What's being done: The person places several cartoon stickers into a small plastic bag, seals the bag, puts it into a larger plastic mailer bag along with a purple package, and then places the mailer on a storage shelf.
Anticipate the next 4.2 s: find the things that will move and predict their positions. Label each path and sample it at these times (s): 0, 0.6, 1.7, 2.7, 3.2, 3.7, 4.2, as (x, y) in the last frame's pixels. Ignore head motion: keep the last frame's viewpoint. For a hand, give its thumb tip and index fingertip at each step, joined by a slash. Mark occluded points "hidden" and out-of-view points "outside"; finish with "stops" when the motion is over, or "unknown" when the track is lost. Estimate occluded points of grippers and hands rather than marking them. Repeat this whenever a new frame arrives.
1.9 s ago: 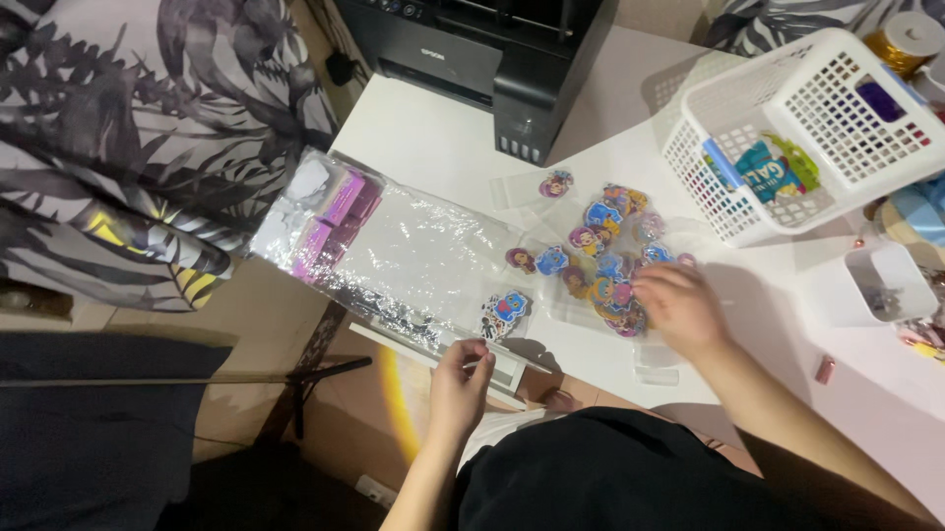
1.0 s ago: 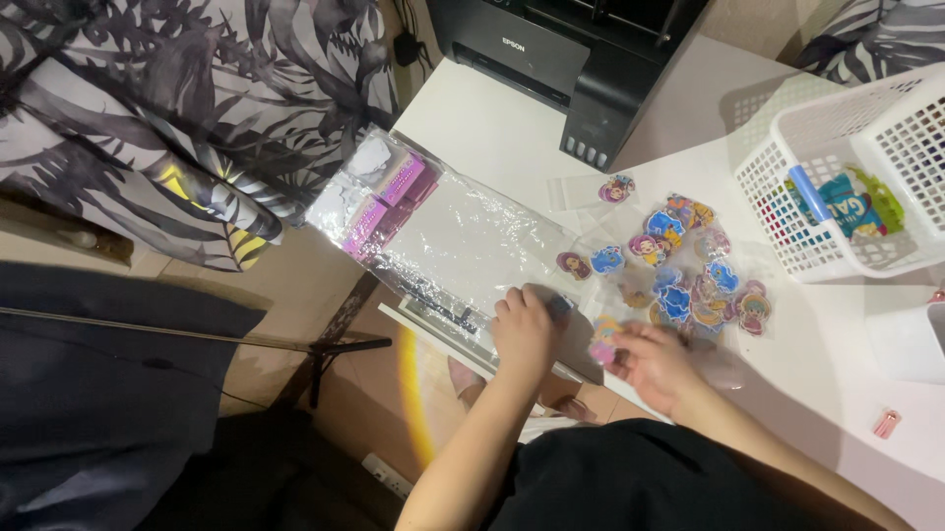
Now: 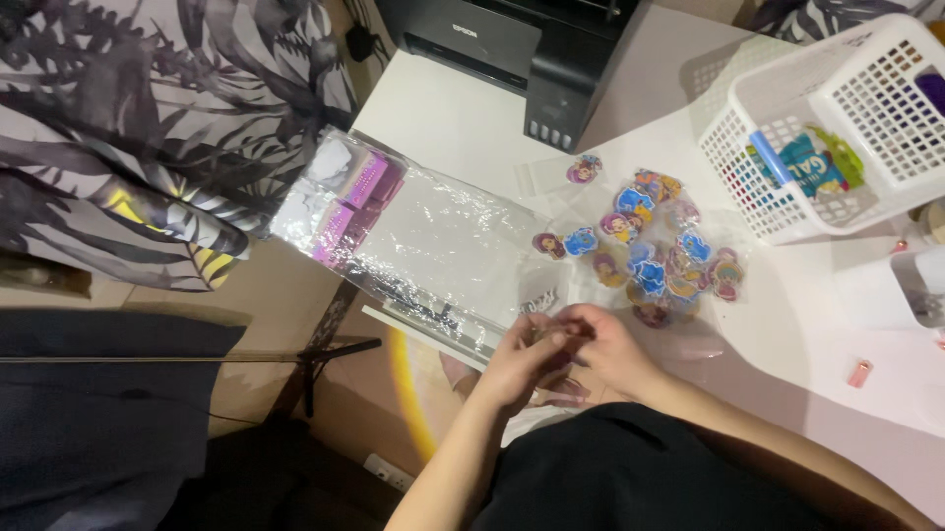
bag of pink and yellow cartoon stickers: (561, 336) (540, 351) (578, 330) (540, 327) (542, 324) (530, 328) (522, 319)
bag of stickers with blue cartoon figure: (580, 240) (588, 245) (616, 303) (547, 331) (548, 326) hidden hidden
bag of purple and yellow cartoon stickers: hidden hidden hidden (626, 242) (586, 269) (534, 331) (532, 327)
bag of stickers with blue cartoon figure: hidden hidden hidden (580, 279) (580, 279) (583, 277) (580, 309)
left hand: (568, 338)/(559, 329) (520, 333)/(536, 303) (560, 296)/(560, 280) (533, 326)/(540, 300) (534, 314)/(551, 299) (537, 342)/(522, 287) (520, 315)/(529, 289)
right hand: (545, 344)/(550, 321) (610, 272)/(613, 262) (618, 296)/(613, 276) (628, 259)/(626, 227) (607, 270)/(604, 249) (579, 276)/(603, 250) (606, 259)/(615, 253)

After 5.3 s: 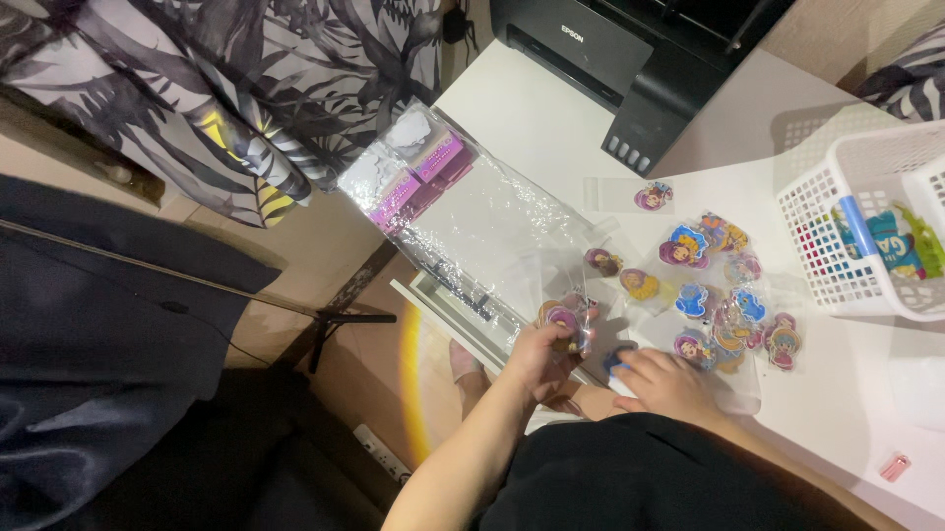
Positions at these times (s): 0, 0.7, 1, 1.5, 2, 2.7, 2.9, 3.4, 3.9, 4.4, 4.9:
bag of pink and yellow cartoon stickers: (558, 320) (576, 344) (556, 329) (546, 333) (554, 327) (529, 330) (536, 325) hidden hidden hidden hidden
bag of stickers with blue cartoon figure: (620, 360) (586, 351) (566, 346) (558, 345) (565, 342) hidden hidden hidden hidden hidden hidden
bag of yellow cartoon stickers: (639, 283) (639, 283) (631, 283) (645, 291) (589, 316) (542, 343) (550, 340) hidden hidden hidden hidden
bag of purple-haired girl stickers: (601, 261) (601, 261) (601, 261) (601, 261) (601, 261) (619, 253) (637, 265) (612, 358) (633, 342) (630, 331) (613, 346)
left hand: (574, 333)/(573, 315) (570, 311)/(602, 324) (562, 331)/(569, 311) (548, 327)/(559, 313) (550, 309)/(569, 300) (528, 319)/(532, 309) (532, 316)/(543, 303) (602, 343)/(613, 337) (645, 379)/(636, 342) (651, 367)/(632, 341) (607, 339)/(629, 332)
right hand: (613, 402)/(618, 372) (590, 372)/(598, 381) (633, 279)/(637, 272) (629, 301)/(661, 255) (565, 328)/(592, 259) (614, 264)/(626, 247) (633, 265)/(644, 247) (595, 376)/(597, 326) (635, 327)/(668, 281) (653, 294)/(651, 279) (692, 264)/(658, 241)

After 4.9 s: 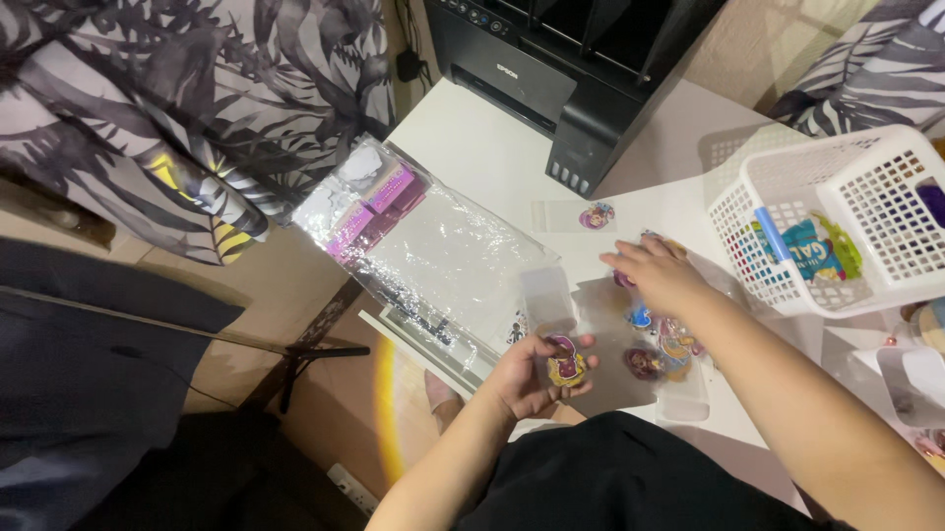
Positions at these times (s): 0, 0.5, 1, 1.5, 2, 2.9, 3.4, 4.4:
bag of purple-haired girl stickers: (564, 360) (543, 346) hidden hidden hidden hidden hidden hidden
bagged purple-haired girl and blue figure stickers: (631, 271) (644, 268) (550, 329) (557, 346) (558, 360) (617, 373) (615, 366) (576, 366)
left hand: (558, 354)/(579, 346) (537, 344)/(552, 320) (555, 320)/(551, 307) (564, 340)/(555, 331) (578, 365)/(566, 339) (602, 375)/(600, 358) (597, 377)/(591, 346) (502, 332)/(494, 299)
right hand: (638, 278)/(606, 258) (640, 273)/(627, 250) (545, 361)/(547, 315) (572, 323)/(571, 308) (610, 315)/(569, 296) (602, 367)/(606, 358) (599, 368)/(608, 342) (578, 350)/(588, 349)

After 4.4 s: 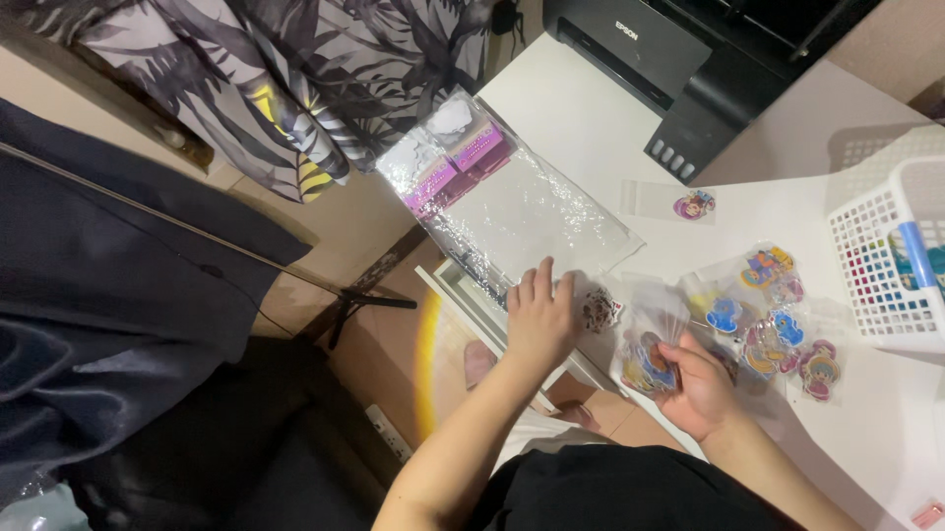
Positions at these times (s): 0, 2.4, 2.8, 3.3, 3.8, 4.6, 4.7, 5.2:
large clear plastic bag with purple packages: (505, 204) (533, 206) (543, 215) (524, 237) (513, 241) (517, 245) (520, 245) (513, 233)
bagged purple-haired girl and blue figure stickers: (651, 358) (464, 168) (441, 165) (460, 197) (449, 208) hidden hidden hidden
left hand: (572, 311)/(569, 275) (458, 138)/(454, 132) (412, 166)/(416, 171) (480, 243)/(487, 201) (429, 219)/(440, 179) (437, 202)/(434, 166) (440, 203)/(442, 168) (435, 191)/(422, 153)
right hand: (656, 342)/(668, 344) (485, 173)/(497, 163) (463, 166)/(483, 170) (493, 222)/(501, 216) (473, 232)/(469, 210) (452, 237)/(452, 227) (448, 243)/(444, 237) (460, 221)/(466, 181)

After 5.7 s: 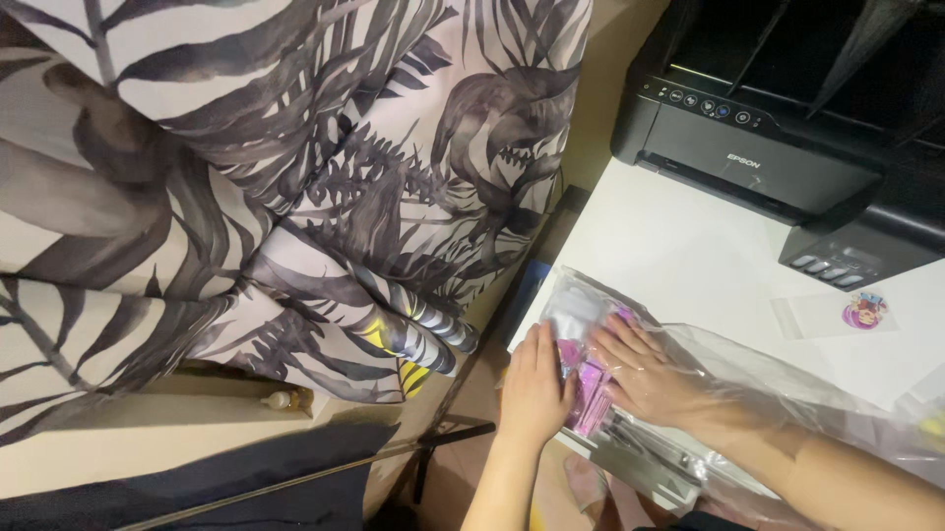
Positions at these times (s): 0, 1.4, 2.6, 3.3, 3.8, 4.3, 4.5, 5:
left hand: (573, 370)/(545, 321) (613, 379)/(581, 316) (660, 409)/(645, 342) outside/(850, 473) outside outside outside/(938, 472) (919, 471)/(881, 417)
right hand: (603, 386)/(588, 341) (580, 425)/(564, 386) (879, 474)/(862, 454) outside outside outside outside outside

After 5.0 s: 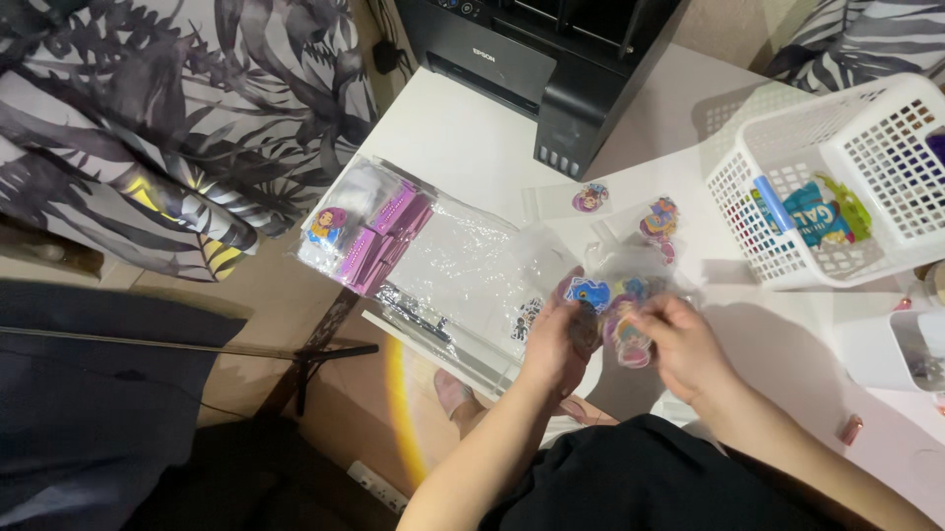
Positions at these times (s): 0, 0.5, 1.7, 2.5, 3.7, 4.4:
bag of black-and-white stickers: (527, 317) (527, 317) (527, 317) (567, 344) (487, 167) (494, 185)
small clear bag of pink-purple character stickers: (588, 198) (588, 198) (588, 198) (588, 198) (588, 198) (618, 257)
bunch of bagged colorful cartoon stickers: (617, 314) (629, 306) (712, 300) (698, 343) (753, 393) (765, 374)
left hand: (583, 306)/(578, 274) (608, 316)/(604, 271) (607, 359)/(612, 355) (596, 378)/(586, 370) (502, 203)/(501, 167) (610, 277)/(620, 267)
right hand: (631, 311)/(639, 309) (644, 288)/(643, 282) (721, 280)/(721, 266) (707, 328)/(709, 316) (760, 400)/(769, 371) (769, 388)/(761, 369)

